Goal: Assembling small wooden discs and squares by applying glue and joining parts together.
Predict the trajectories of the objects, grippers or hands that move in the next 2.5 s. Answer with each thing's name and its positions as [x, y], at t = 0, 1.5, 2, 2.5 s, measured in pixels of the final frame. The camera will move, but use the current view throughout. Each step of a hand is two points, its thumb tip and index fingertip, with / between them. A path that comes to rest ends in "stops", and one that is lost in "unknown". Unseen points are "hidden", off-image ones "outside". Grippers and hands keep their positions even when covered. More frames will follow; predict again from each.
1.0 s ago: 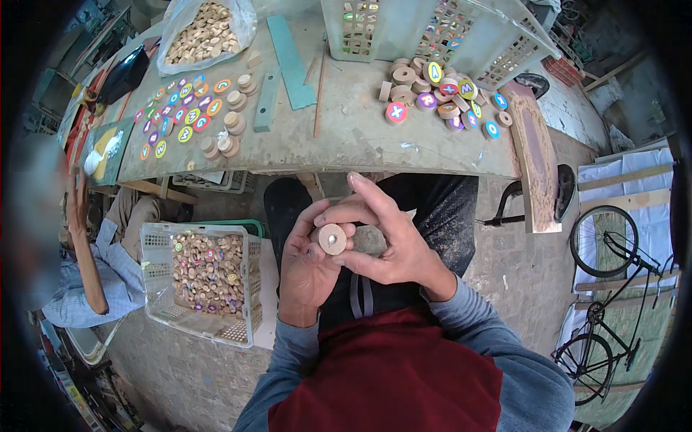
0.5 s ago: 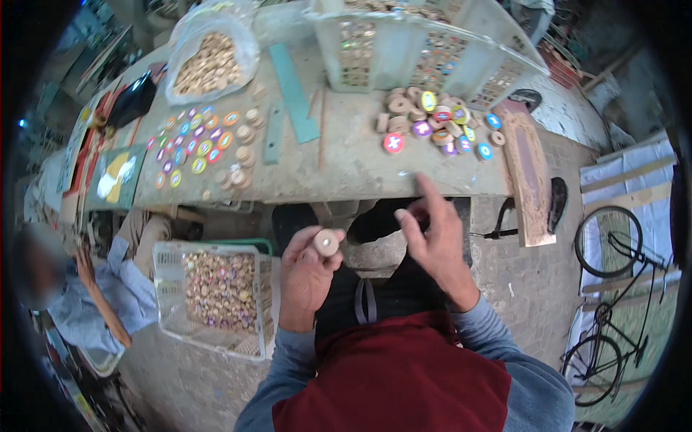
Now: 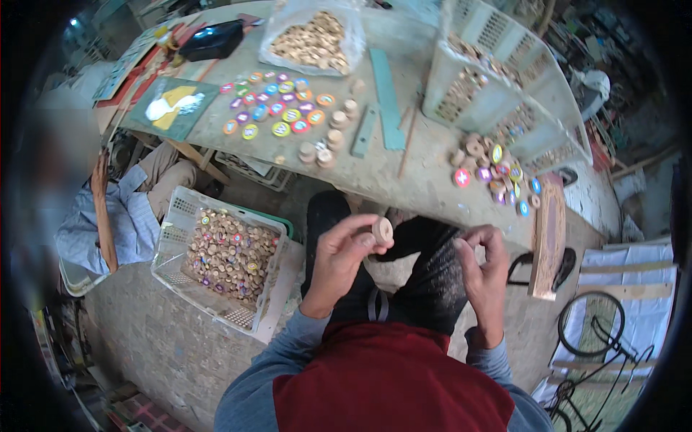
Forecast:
round wooden disc piece with center hole: [383, 230] [330, 225] stops
left hand: [366, 237]/[375, 217] [318, 230]/[324, 214] stops
right hand: [459, 241]/[467, 239] [356, 52]/[353, 52] [350, 65]/[345, 59] [314, 52]/[313, 48]

